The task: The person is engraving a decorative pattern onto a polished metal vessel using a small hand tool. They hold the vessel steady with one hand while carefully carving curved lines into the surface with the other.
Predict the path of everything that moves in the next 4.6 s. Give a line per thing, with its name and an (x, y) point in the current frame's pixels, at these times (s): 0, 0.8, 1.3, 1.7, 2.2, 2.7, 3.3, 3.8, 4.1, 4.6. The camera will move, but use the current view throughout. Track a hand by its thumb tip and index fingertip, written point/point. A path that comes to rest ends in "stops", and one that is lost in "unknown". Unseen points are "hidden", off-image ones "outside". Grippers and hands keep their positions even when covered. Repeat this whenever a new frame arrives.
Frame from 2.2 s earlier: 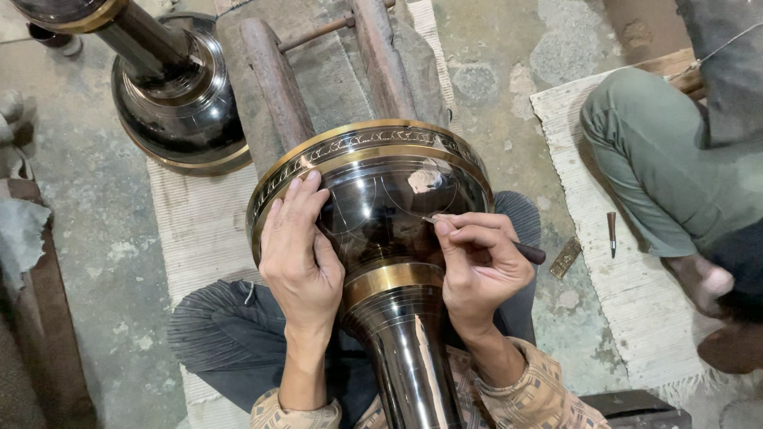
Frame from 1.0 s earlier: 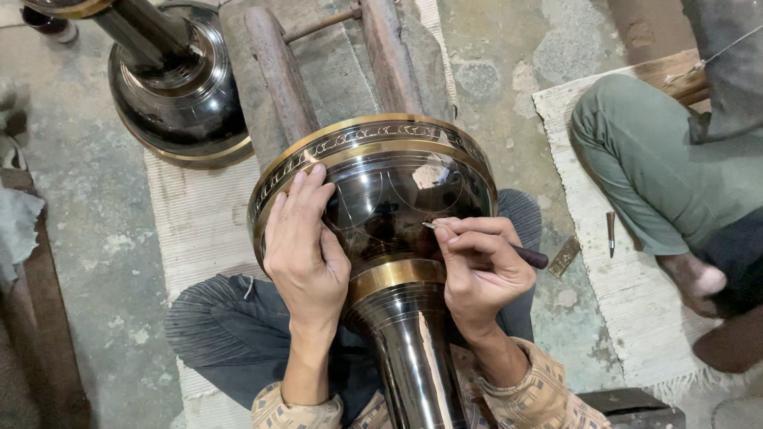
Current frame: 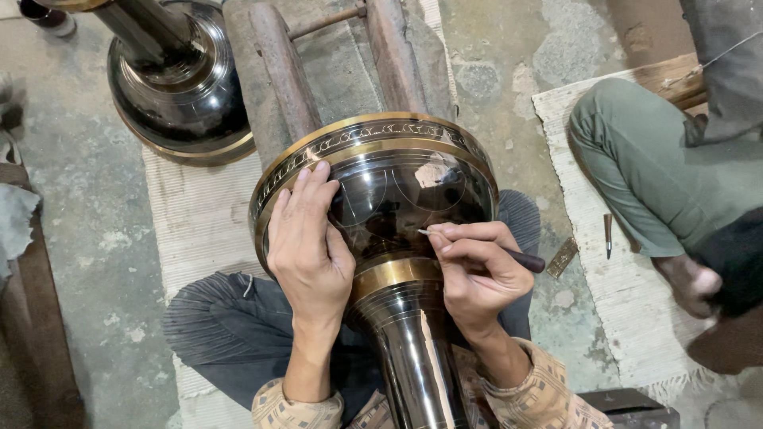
dark-handled engraving tool: (484, 248) (475, 254) (470, 257) (467, 259) (467, 259) (428, 193) (415, 190) stops
right hand: (434, 234)/(443, 246) (425, 242)/(435, 253) (420, 246)/(429, 257) (415, 251)/(424, 260) (415, 254)/(424, 261) (380, 222)/(377, 203) (382, 214)/(373, 213) (395, 216)/(380, 223) (398, 218)/(386, 226) (398, 221)/(388, 228)

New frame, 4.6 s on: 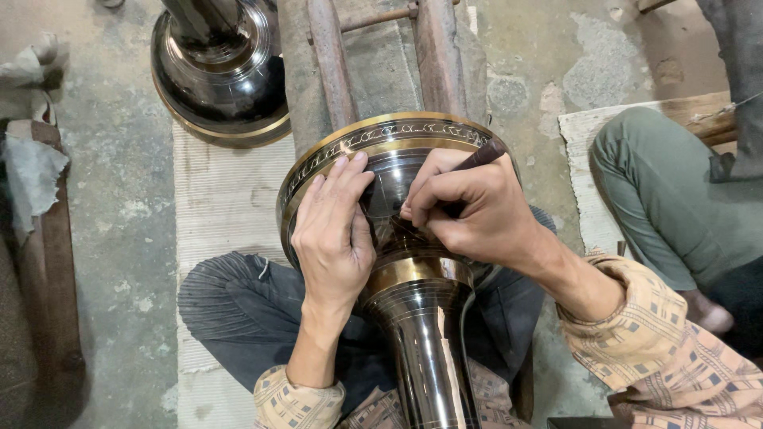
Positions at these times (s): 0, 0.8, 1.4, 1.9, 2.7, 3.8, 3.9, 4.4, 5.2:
dark-handled engraving tool: (453, 185) (458, 191) (462, 192) (469, 198) (476, 207) (518, 231) (519, 232) (517, 235) (514, 240)
right hand: (428, 213)/(420, 217) (432, 214)/(425, 221) (438, 218)/(430, 227) (431, 220)/(430, 228) (444, 230)/(441, 235) (474, 214)/(482, 212) (475, 214)/(482, 213) (472, 216)/(477, 222) (468, 222)/(473, 228)

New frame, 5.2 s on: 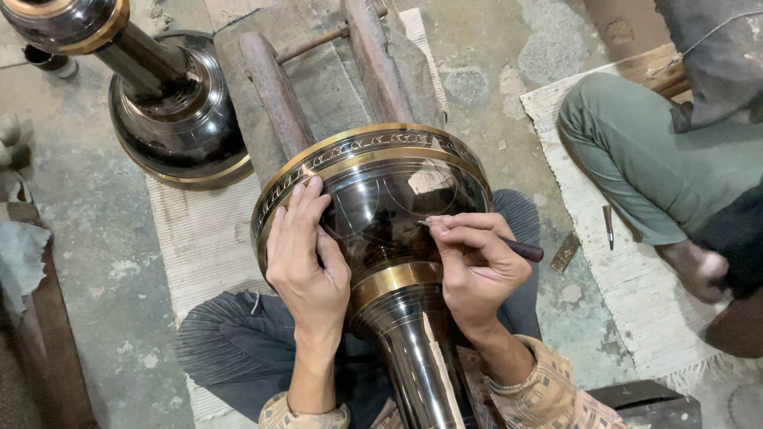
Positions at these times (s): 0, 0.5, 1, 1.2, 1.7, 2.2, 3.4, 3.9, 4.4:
dark-handled engraving tool: (482, 238) (479, 243) (475, 248) (470, 250) (466, 251) (466, 253) (501, 234) (512, 184) (511, 170)
left hand: (316, 229)/(323, 193) (317, 230)/(323, 194) (318, 230)/(323, 195) (318, 229)/(323, 194) (317, 229)/(322, 193) (318, 229)/(323, 193) (371, 340)/(387, 295) (452, 393)/(454, 396) (474, 389)/(484, 390)
right hand: (434, 228)/(439, 234) (433, 232)/(436, 241) (429, 237)/(430, 245) (424, 244)/(426, 250) (421, 245)/(423, 253) (420, 247)/(422, 254) (488, 206)/(474, 205) (477, 170)/(475, 168) (471, 156)/(480, 145)

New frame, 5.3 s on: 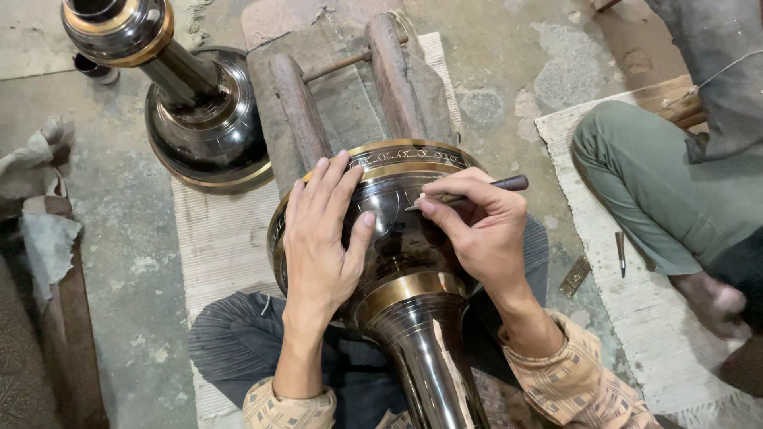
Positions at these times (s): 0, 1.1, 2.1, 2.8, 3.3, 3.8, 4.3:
dark-handled engraving tool: (469, 194) (469, 200) (472, 215) (473, 224) (474, 230) (476, 239) (476, 246)
right hand: (424, 205)/(426, 189) (425, 209)/(435, 217) (429, 222)/(439, 233) (427, 230)/(438, 243) (430, 237)/(441, 250) (429, 244)/(441, 259) (431, 252)/(442, 265)

